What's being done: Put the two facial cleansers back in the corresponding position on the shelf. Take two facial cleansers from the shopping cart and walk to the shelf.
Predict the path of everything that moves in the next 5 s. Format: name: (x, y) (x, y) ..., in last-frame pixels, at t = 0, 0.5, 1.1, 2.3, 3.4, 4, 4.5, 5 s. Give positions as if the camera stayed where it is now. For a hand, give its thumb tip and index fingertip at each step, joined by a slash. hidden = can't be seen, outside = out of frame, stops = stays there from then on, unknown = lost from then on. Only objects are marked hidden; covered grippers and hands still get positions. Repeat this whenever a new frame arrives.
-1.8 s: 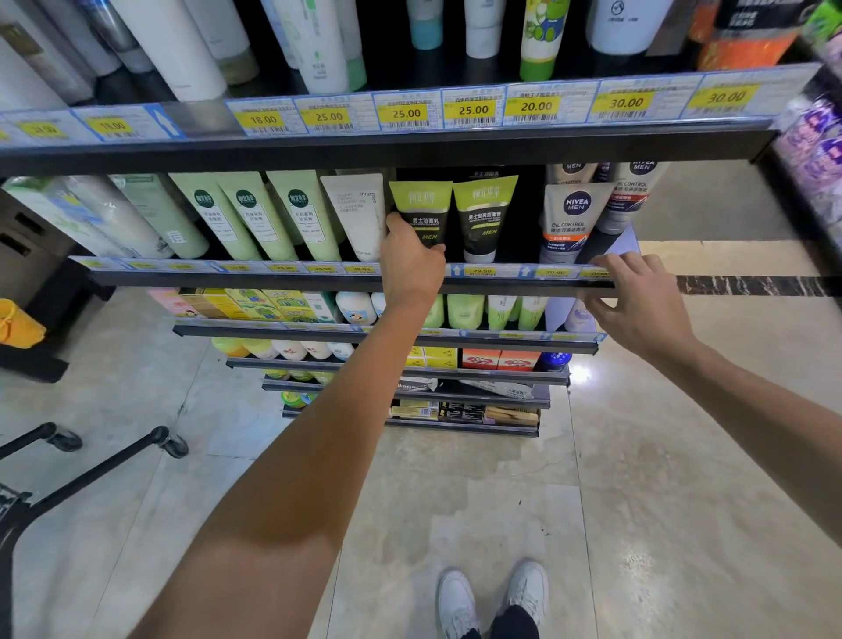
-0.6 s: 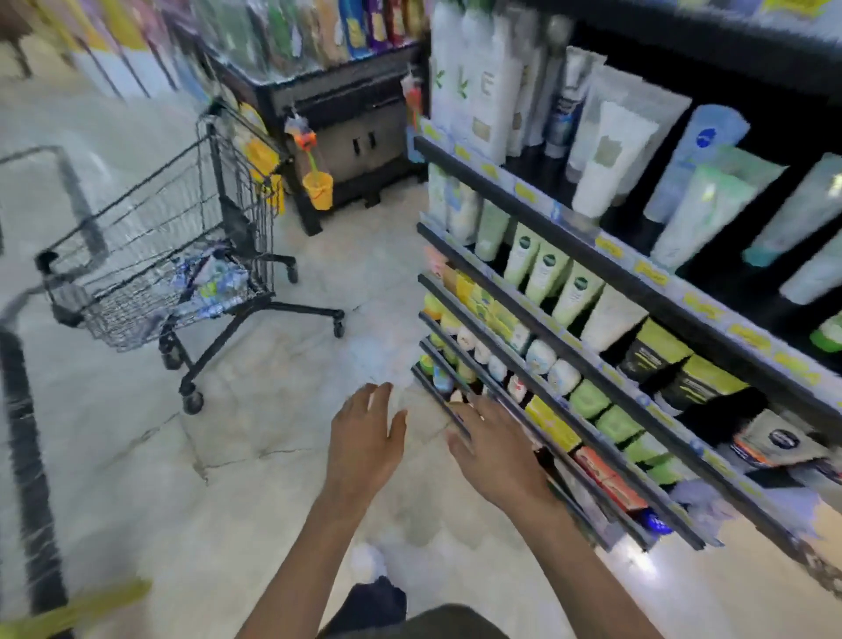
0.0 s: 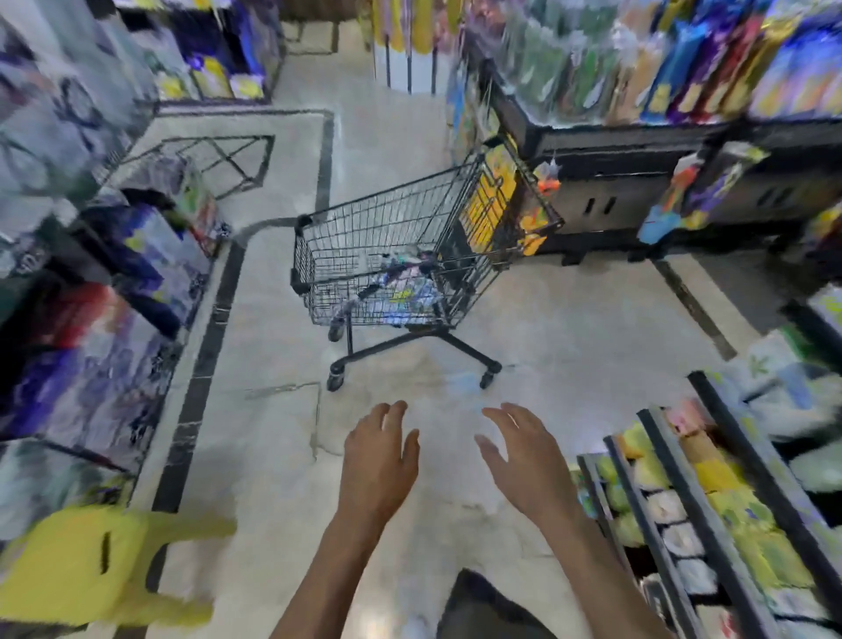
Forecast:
yellow tube with green cap: hidden hidden (387, 215) (398, 292) (425, 155) (463, 176) (525, 277) (627, 551)
light blue tube with teal cap: hidden hidden (375, 226) (391, 305) (387, 165) (420, 167) (488, 239) (582, 454)
left hand: (413, 431)/(404, 405) (395, 282)/(388, 272) (372, 236)/(369, 232) (378, 308)/(386, 300) (383, 168)/(384, 169) (411, 153)/(412, 158) (504, 218)/(512, 230) (593, 461)/(615, 466)
right hand: (481, 434)/(485, 410) (451, 297)/(452, 290) (410, 220)/(414, 219) (410, 287)/(400, 286) (418, 155)/(423, 153) (459, 175)/(467, 177) (525, 273)/(539, 278) (626, 538)/(659, 559)

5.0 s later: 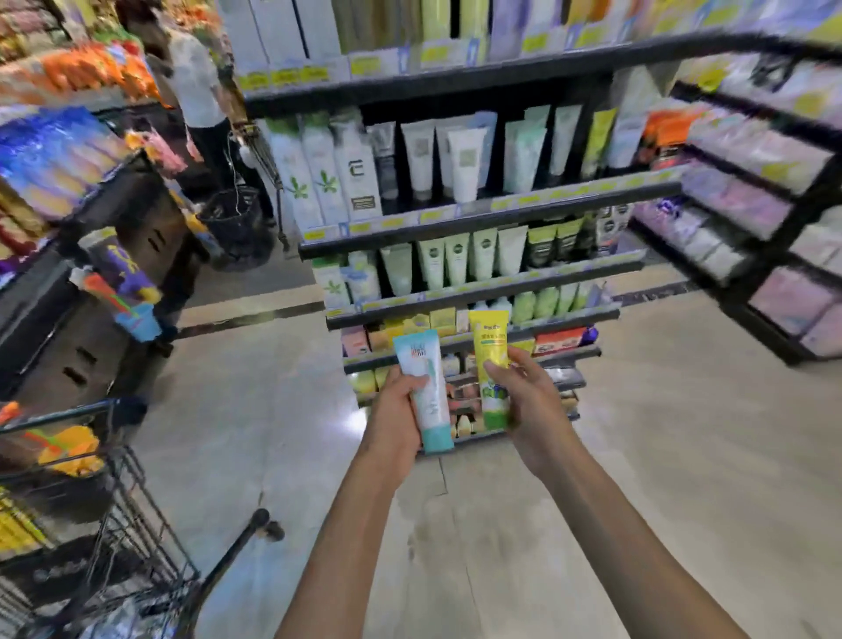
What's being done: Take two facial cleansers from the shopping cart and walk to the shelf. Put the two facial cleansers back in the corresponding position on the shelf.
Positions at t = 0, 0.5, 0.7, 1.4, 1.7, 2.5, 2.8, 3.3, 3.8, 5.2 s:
yellow tube with green cap: (491, 366) (624, 298) (647, 260) (651, 175) (641, 144) (609, 147) stops
light blue tube with teal cap: (425, 389) (561, 301) (583, 264) (601, 204) (606, 196) (588, 194) (587, 187) (581, 141) (561, 134) (556, 131)
left hand: (433, 379)/(432, 367) (571, 302)/(562, 284) (592, 263)/(580, 250) (619, 213)/(600, 197) (624, 203)/(605, 189) (606, 200)/(584, 187) (611, 194)/(586, 180) (599, 155)/(573, 146) (574, 152)/(559, 148) (572, 156)/(557, 160)
right hand: (483, 366)/(488, 352) (617, 300)/(615, 291) (636, 263)/(630, 258) (643, 179)/(644, 173) (634, 149)/(633, 143) (603, 156)/(608, 150) (607, 159)/(614, 148) (615, 179)/(620, 176) stops

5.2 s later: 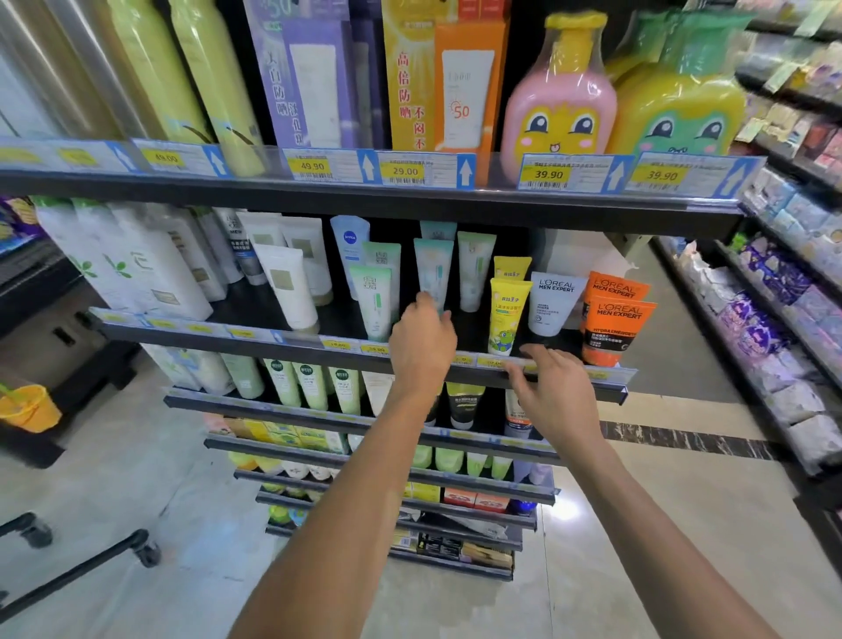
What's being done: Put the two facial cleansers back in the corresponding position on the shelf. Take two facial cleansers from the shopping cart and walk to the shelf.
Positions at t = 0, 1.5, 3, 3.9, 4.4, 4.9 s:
left hand: (446, 312)/(429, 308) outside outside outside outside outside
right hand: (513, 364)/(527, 356) outside outside outside outside outside

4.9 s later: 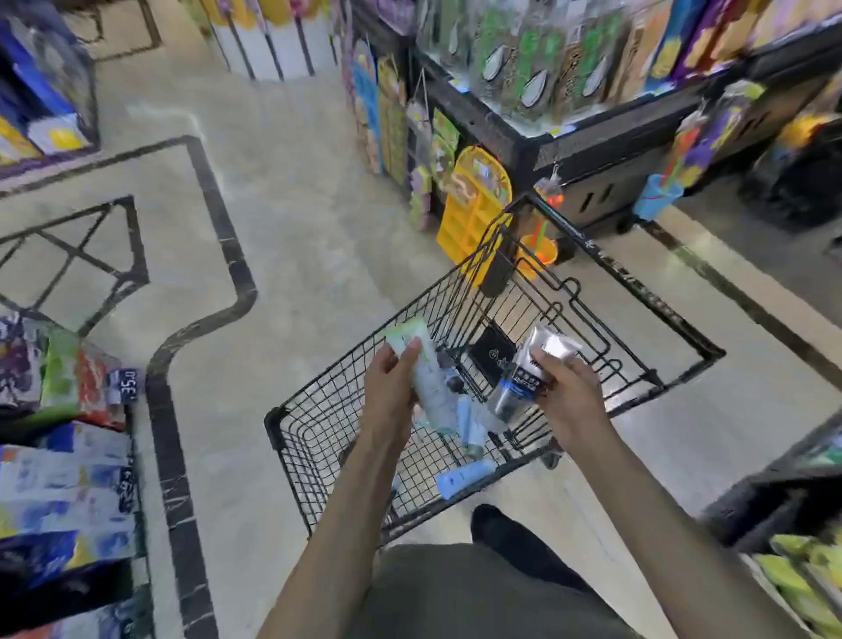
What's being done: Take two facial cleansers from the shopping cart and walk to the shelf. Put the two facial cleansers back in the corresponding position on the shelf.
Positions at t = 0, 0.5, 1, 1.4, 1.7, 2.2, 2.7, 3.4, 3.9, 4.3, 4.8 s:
white and pale green tube: (425, 373) (661, 505) outside hidden hidden hidden outside outside outside outside outside
silver men's cleanser tube: (529, 375) (791, 593) outside hidden hidden hidden hidden outside outside outside outside
left hand: (419, 348)/(421, 347) (683, 458)/(678, 465) outside unknown
right hand: (529, 357)/(533, 356) (823, 546)/(793, 535) outside unknown

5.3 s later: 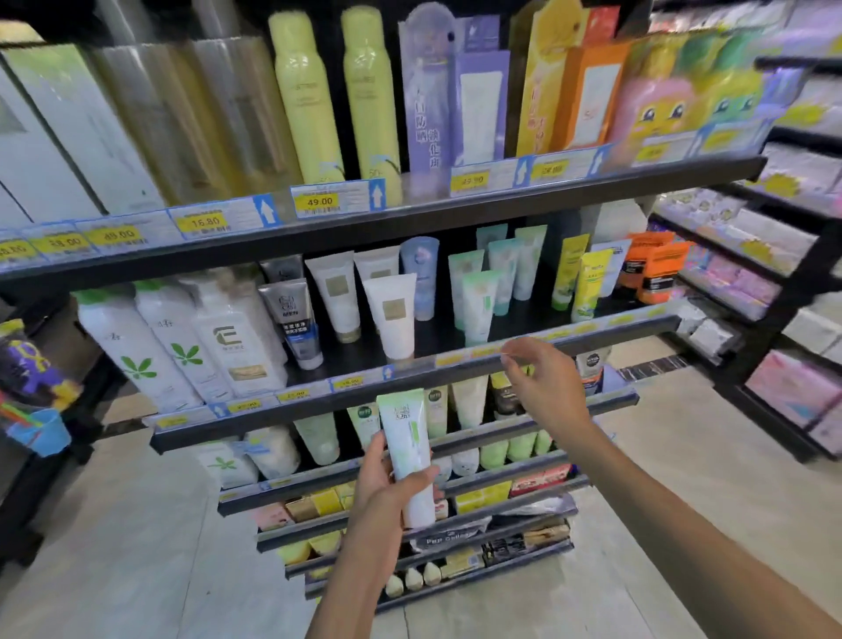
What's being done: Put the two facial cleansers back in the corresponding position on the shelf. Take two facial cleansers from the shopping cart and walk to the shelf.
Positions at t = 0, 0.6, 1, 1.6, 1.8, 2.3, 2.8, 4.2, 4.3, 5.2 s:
white and pale green tube: (409, 456) (550, 351) (560, 290) (551, 280) (549, 280) stops
left hand: (440, 474)/(409, 427) (578, 362)/(538, 333) (581, 303)/(551, 283) (566, 295)/(541, 283) (566, 294)/(540, 277) (561, 292)/(536, 278) (555, 321)/(528, 301) outside unknown
right hand: (505, 355)/(502, 351) (615, 323)/(617, 310) (605, 321)/(611, 321) (604, 322)/(611, 320) (604, 323)/(610, 319) (606, 322)/(610, 319) (610, 355)/(603, 333) outside outside outside

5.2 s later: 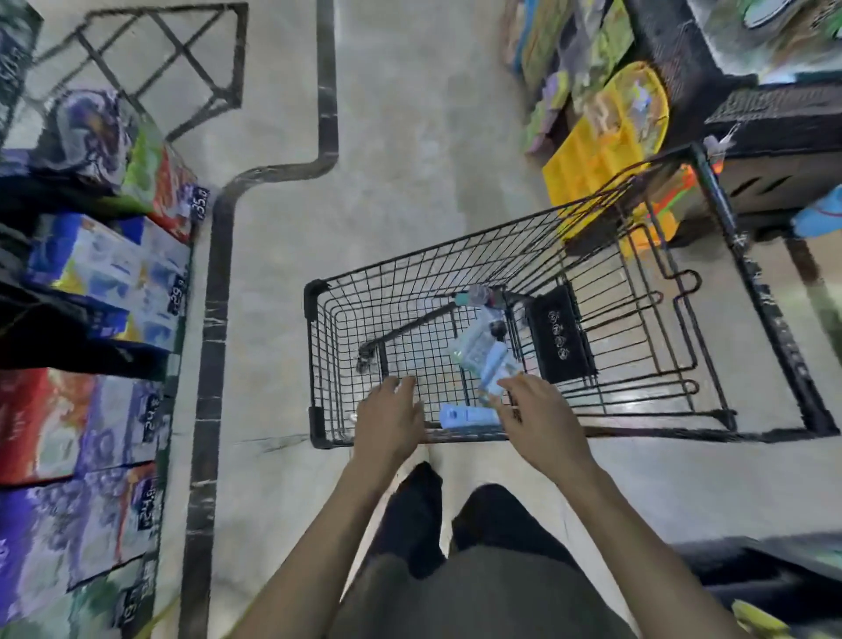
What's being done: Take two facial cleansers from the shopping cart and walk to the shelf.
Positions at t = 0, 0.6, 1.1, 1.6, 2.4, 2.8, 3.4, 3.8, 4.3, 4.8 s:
silver men's cleanser tube: (382, 403) (382, 403) (387, 402) (397, 391) (506, 351) (587, 474) outside outside outside outside
blue Nivea tube: (468, 416) (464, 415) (464, 423) (471, 377) (591, 350) (682, 522) outside outside outside hidden
left hand: (417, 402)/(412, 387) (391, 408)/(388, 389) (390, 405)/(382, 394) (403, 389)/(394, 380) (517, 354)/(507, 333) (601, 489)/(603, 457) outside outside outside unknown
right hand: (502, 404)/(502, 389) (468, 405)/(466, 399) (469, 414)/(465, 406) (460, 367)/(466, 364) (592, 359)/(595, 340) (686, 565)/(706, 531) outside outside unknown

